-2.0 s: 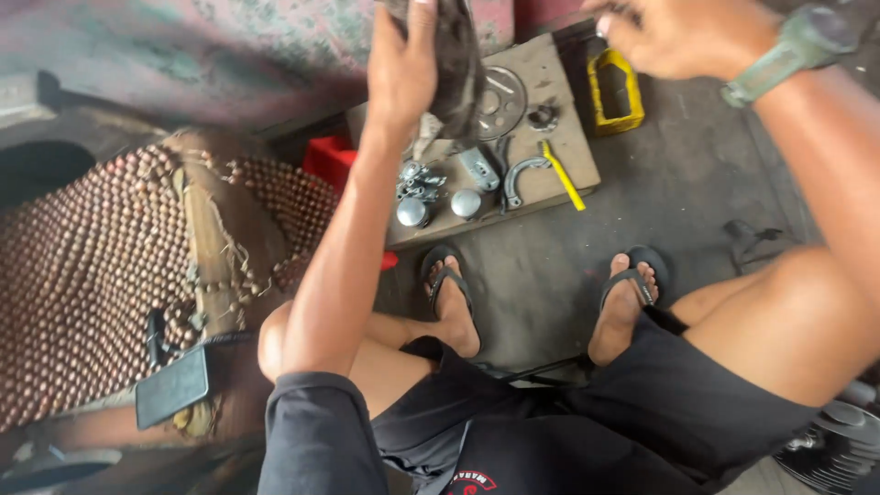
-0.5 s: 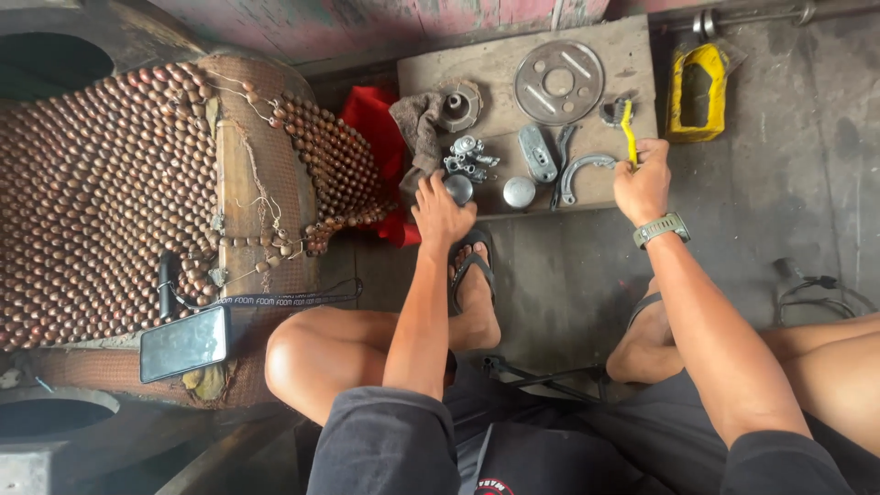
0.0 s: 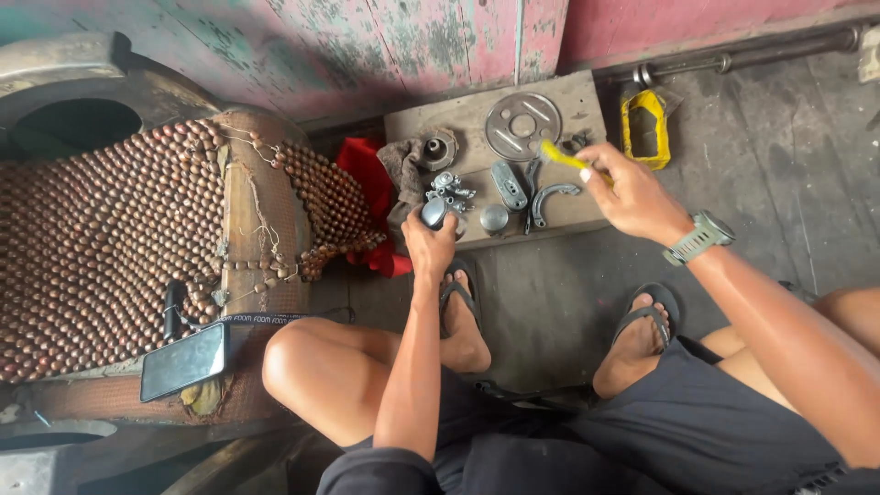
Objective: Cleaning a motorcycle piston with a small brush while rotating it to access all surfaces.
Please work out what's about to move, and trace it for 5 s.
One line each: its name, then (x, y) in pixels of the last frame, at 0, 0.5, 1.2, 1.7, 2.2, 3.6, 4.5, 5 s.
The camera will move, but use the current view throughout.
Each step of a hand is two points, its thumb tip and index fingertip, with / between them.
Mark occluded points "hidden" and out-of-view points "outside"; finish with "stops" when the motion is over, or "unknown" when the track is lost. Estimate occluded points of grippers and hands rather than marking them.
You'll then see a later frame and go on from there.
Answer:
silver motorcycle piston: (435, 213) (552, 197) (561, 191) (582, 182) (571, 182) (509, 216) (512, 217) (505, 218)
small yellow wire brush: (575, 162) (606, 196) (621, 184) (624, 187) (615, 186) (551, 213) (554, 211) (546, 213)
cut-open yellow plastic container: (645, 131) (645, 131) (645, 131) (645, 131) (645, 131) (645, 131) (796, 187) (805, 122)
left hand: (455, 217)/(423, 211) (542, 187)/(544, 152) (594, 184)/(561, 165) (627, 164)/(587, 155) (617, 158)/(579, 154) (540, 178)/(506, 179) (546, 172)/(517, 170) (538, 174)/(507, 171)
right hand: (591, 178)/(578, 159) (614, 195)/(602, 191) (625, 187)/(622, 177) (634, 190)/(624, 180) (624, 192)/(617, 176) (631, 142)/(689, 125) (761, 175)/(798, 183) (633, 126)/(639, 107)

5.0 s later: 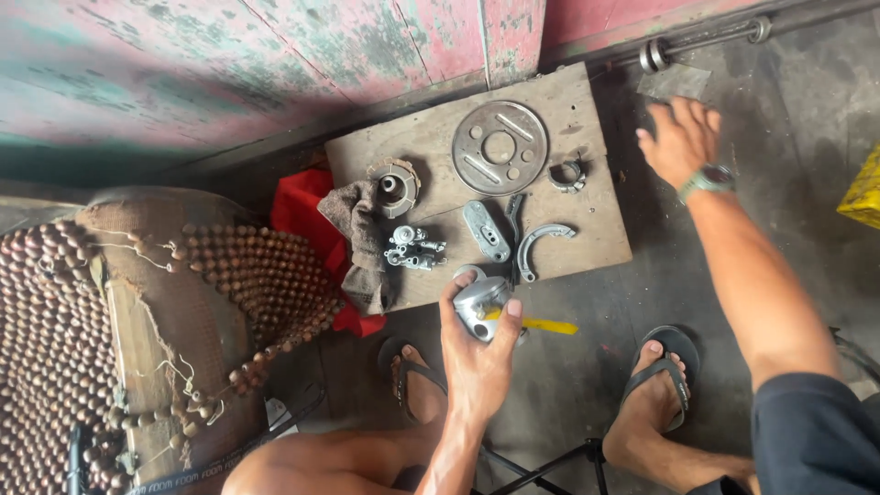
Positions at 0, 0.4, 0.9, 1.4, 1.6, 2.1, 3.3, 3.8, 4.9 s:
silver motorcycle piston: (483, 307) (481, 294) (499, 279) (509, 286) (512, 290) (525, 305) (508, 320) (507, 317) (511, 303)
small yellow wire brush: (532, 323) (524, 307) (540, 291) (552, 301) (555, 305) (570, 325) (557, 340) (555, 338) (555, 321)
long metal shaft with bearings: (770, 25) (770, 25) (769, 38) (787, 60) (796, 63) (824, 94) (832, 125) (825, 131) (829, 117)
left hand: (515, 303)/(476, 274) (513, 291)/(471, 268) (533, 278)/(490, 254) (547, 287)/(501, 261) (550, 293)/(502, 262) (566, 313)/(517, 273) (550, 328)/(504, 282) (549, 327)/(502, 282) (549, 306)/(507, 273)
right hand: (643, 133)/(651, 108) (603, 73)/(613, 66) (605, 74)/(616, 83) (636, 116)/(632, 112) (644, 118)/(640, 121) (663, 156)/(661, 163) (646, 181)/(640, 187) (655, 180)/(649, 184) (719, 149)/(736, 142)

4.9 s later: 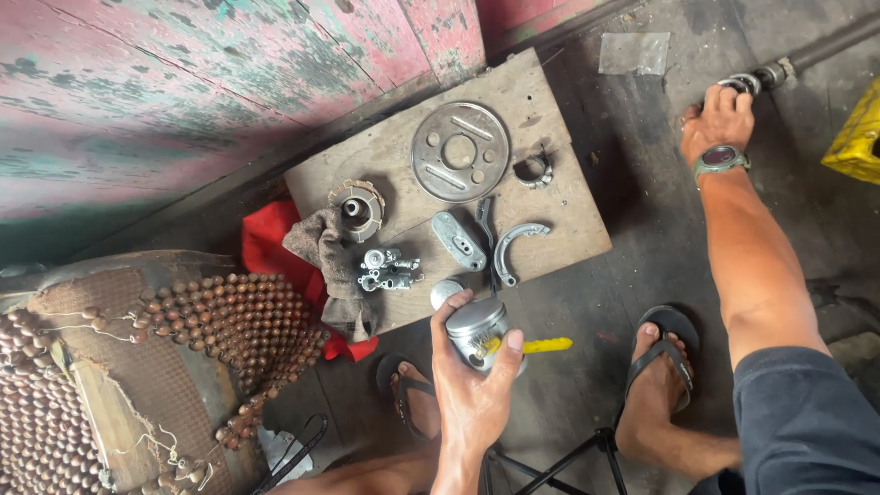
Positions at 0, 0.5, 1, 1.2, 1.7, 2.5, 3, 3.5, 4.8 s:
silver motorcycle piston: (480, 333) (468, 349) (488, 382) (493, 391) (473, 384) (493, 395) (491, 392) (473, 393) (480, 379)
small yellow wire brush: (528, 346) (518, 364) (541, 399) (543, 399) (591, 314) (563, 334) (537, 348) (494, 378) (517, 383)
long metal shaft with bearings: (804, 60) (819, 52) (829, 52) stops
left hand: (517, 334)/(473, 298) (512, 352)/(465, 317) (538, 397)/(486, 341) (539, 410)/(487, 348) (505, 394)/(463, 336) (523, 404)/(498, 346) (519, 405)/(497, 344) (514, 409)/(487, 354) (537, 391)/(485, 338)
right hand: (694, 110)/(711, 100) (664, 157)/(676, 151) (576, 409)/(545, 325) (564, 419)/(541, 346) (570, 333)/(572, 326) (551, 351)/(526, 320) (535, 384)/(522, 353) (536, 407)/(509, 363) (576, 390)/(567, 345)

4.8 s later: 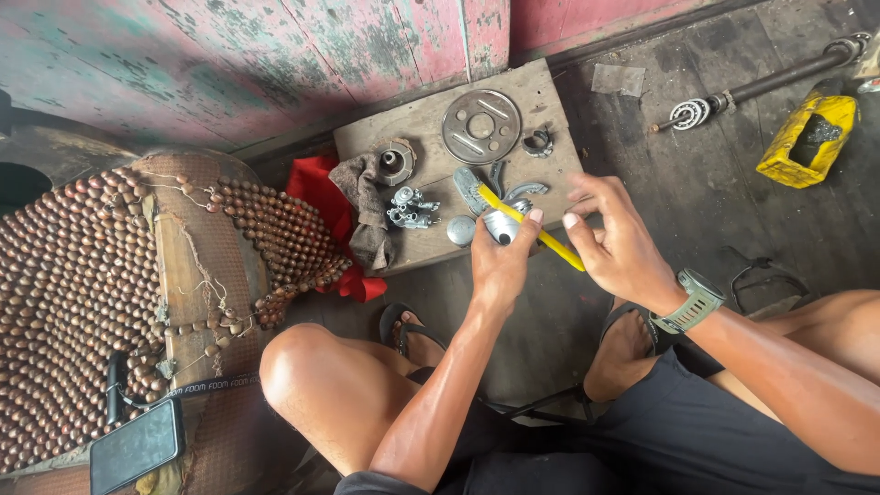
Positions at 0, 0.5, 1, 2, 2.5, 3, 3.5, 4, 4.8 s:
silver motorcycle piston: (503, 224) (498, 215) (489, 120) (499, 43) (506, 41) (500, 44) (510, 145) (511, 240) (533, 227)
small yellow wire brush: (531, 227) (526, 215) (520, 118) (525, 49) (530, 46) (526, 51) (544, 152) (581, 180) (585, 184)
left hand: (550, 207)/(507, 209) (543, 193)/(490, 202) (523, 96)/(503, 121) (548, 37)/(490, 22) (555, 37)/(498, 19) (544, 39)/(493, 25) (557, 136)/(497, 136) (487, 218)/(505, 206) (510, 202)/(532, 191)
right hand: (576, 218)/(572, 180) (559, 253)/(534, 214) (583, 34)/outside unknown

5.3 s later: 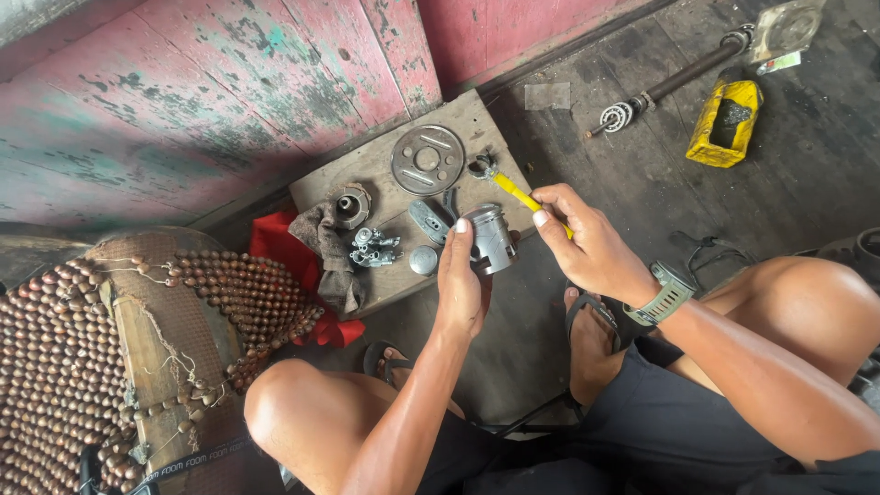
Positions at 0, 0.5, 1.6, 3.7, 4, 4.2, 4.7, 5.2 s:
silver motorcycle piston: (491, 239) (488, 237) (472, 222) (406, 194) (411, 199) (431, 205) (474, 217) (464, 250)
small yellow wire brush: (527, 201) (522, 204) (498, 202) (438, 176) (444, 180) (461, 188) (506, 198) (513, 223)
left hand: (463, 221)/(489, 213) (457, 236)/(470, 230) (525, 227)/(463, 194) (442, 186)/(399, 174) (449, 192)/(404, 179) (468, 200)/(422, 187) (527, 227)/(467, 190) (510, 260)/(454, 218)
right hand: (543, 216)/(528, 210) (537, 222)/(525, 212) (498, 200)/(487, 194) unknown

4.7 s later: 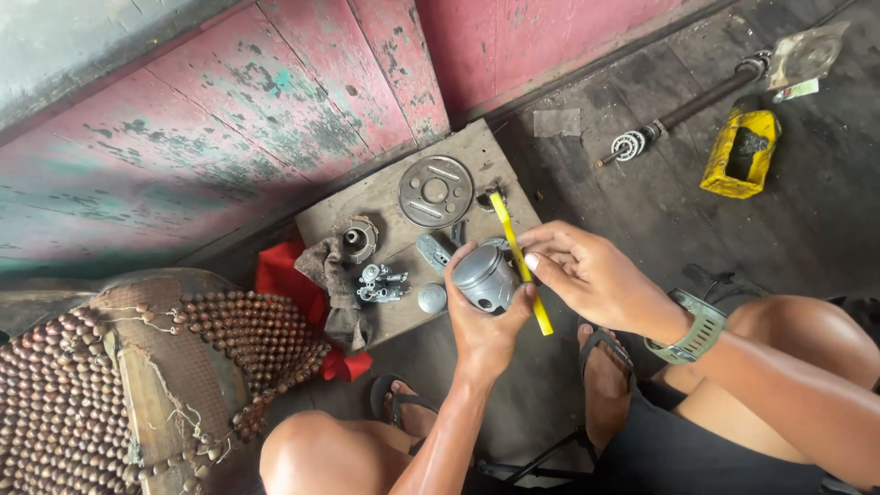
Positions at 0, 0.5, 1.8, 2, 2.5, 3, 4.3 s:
silver motorcycle piston: (485, 279) (476, 312) (473, 326) (471, 327) (476, 333) stops
small yellow wire brush: (520, 261) (526, 283) (540, 283) (540, 285) (530, 318) (536, 306) (536, 310)
left hand: (542, 294)/(478, 248) (525, 327)/(465, 276) (419, 312)/(471, 292) (419, 314)/(472, 293) (425, 314)/(479, 294) stops
right hand: (531, 262)/(516, 241) (528, 279)/(523, 271) (551, 288)/(543, 278) (549, 295)/(544, 281) (538, 320)/(533, 314) (543, 312)/(538, 305) (538, 315)/(548, 301)

